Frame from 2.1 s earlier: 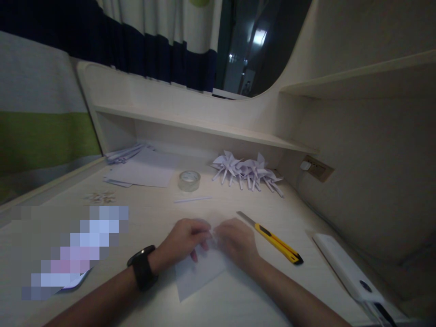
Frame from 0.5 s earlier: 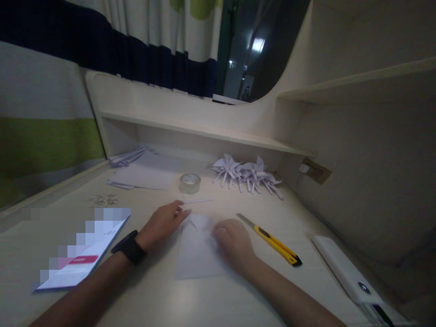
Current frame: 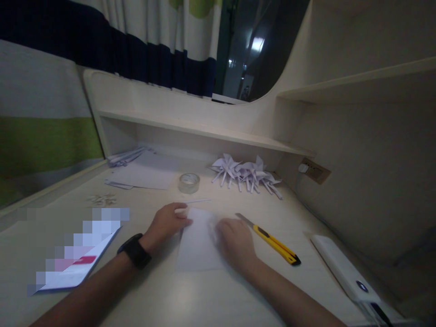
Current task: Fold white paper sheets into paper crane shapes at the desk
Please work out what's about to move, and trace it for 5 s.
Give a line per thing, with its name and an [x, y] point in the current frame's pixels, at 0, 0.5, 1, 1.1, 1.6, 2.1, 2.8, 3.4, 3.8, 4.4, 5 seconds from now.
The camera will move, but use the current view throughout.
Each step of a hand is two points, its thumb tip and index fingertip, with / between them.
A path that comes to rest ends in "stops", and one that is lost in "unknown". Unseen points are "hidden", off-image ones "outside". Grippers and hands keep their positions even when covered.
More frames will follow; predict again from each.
white paper pinwheel sheet: [202, 239] [202, 238] [207, 233] [207, 233] [206, 231] [208, 231] stops

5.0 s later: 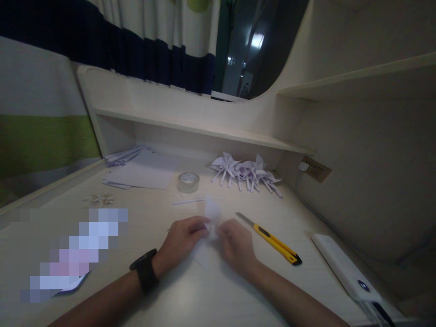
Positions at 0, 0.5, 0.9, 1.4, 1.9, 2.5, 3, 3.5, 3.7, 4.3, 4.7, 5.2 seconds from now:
white paper pinwheel sheet: [211, 231] [211, 232] [211, 232] [212, 232] [212, 230] [209, 227] [210, 220] [211, 222] [211, 224] [211, 230] [210, 229] [210, 227]
left hand: [206, 231]/[211, 224] [203, 231]/[210, 217] [205, 233]/[211, 220] [204, 233]/[212, 223] [203, 235]/[213, 223] [191, 206]/[187, 203] [200, 215]/[192, 205] [202, 223]/[198, 231] [203, 224]/[204, 229] [208, 231]/[214, 233] [196, 234]/[204, 226] [197, 234]/[207, 222]
right hand: [222, 231]/[218, 235] [222, 232]/[219, 236] [222, 231]/[219, 235] [222, 234]/[218, 237] [223, 239]/[217, 239] [229, 223]/[227, 228] [229, 222]/[226, 223] [225, 224]/[225, 228] [223, 227]/[223, 231] [223, 231]/[216, 230] [222, 227]/[220, 230] [221, 231]/[219, 234]

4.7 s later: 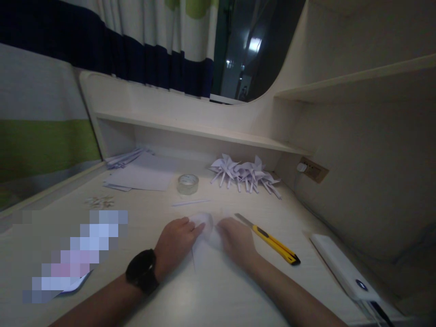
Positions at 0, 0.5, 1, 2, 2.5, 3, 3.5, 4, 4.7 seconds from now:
left hand: [195, 234]/[203, 227] [196, 235]/[206, 223] [203, 222]/[205, 234] [210, 225]/[209, 224] stops

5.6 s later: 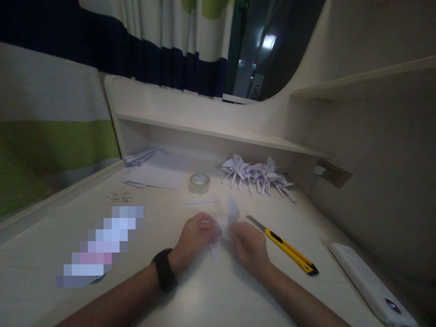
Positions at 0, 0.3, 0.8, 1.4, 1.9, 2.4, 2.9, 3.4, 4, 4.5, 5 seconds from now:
left hand: [223, 229]/[214, 225] [222, 230]/[214, 224] [223, 230]/[214, 225] [221, 232]/[215, 227] [218, 234]/[218, 228] [217, 232]/[219, 232] [218, 231]/[220, 233] [216, 234]/[218, 237] [216, 239]/[217, 240] [215, 234]/[217, 241] [218, 232]/[215, 237]
right hand: [235, 233]/[228, 234] [235, 232]/[229, 233] [236, 233]/[229, 234] [236, 235]/[230, 238] [235, 234]/[231, 237] [234, 233]/[232, 238] [233, 230]/[232, 237] [233, 232]/[233, 238] [232, 233]/[231, 239] [234, 234]/[231, 242] [234, 234]/[229, 238]

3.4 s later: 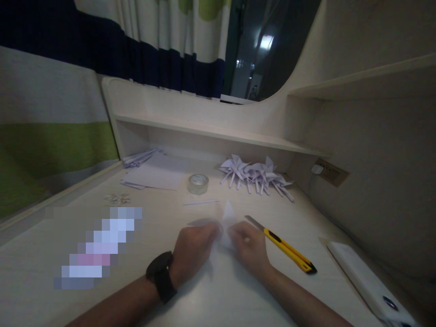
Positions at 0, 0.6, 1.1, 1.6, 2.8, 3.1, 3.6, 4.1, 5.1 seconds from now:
white paper pinwheel sheet: [224, 227] [223, 228] [223, 230] [223, 226] [226, 216] [225, 220] stops
left hand: [214, 234]/[216, 237] [215, 239]/[216, 239] [214, 234]/[215, 241] [216, 232]/[214, 237] [224, 235]/[230, 216] [223, 239]/[229, 223] [220, 229]/[225, 220] [225, 234]/[230, 217] [226, 235]/[229, 217]
right hand: [232, 231]/[231, 237] [230, 232]/[230, 239] [232, 234]/[230, 242] [232, 233]/[228, 238] [238, 223]/[235, 227] [236, 227]/[234, 232] [235, 228]/[233, 233] [233, 230]/[232, 234] [232, 230]/[231, 235]

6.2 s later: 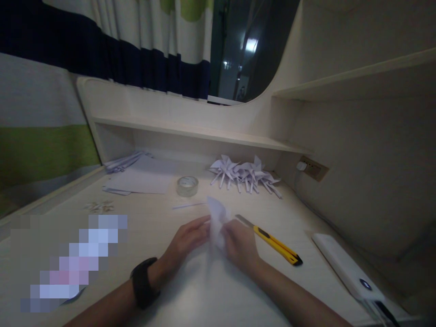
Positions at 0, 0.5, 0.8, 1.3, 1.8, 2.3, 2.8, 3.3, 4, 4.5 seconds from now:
white paper pinwheel sheet: [217, 223] [210, 227] [207, 233] stops
left hand: [209, 228]/[215, 218] [212, 235]/[209, 242] [218, 240]/[219, 241] [209, 237]/[209, 245] [208, 237]/[209, 245] [209, 236]/[206, 246] [213, 239]/[206, 252] [207, 239]/[208, 251] [217, 239]/[216, 245] [216, 237]/[213, 245]
right hand: [226, 230]/[222, 234] [222, 232]/[218, 235] [223, 238]/[214, 237] [224, 240]/[215, 237] [221, 235]/[217, 237] [224, 238]/[214, 238] [225, 238]/[214, 239] [227, 236]/[219, 234] [225, 244]/[214, 244] [222, 240]/[214, 244]

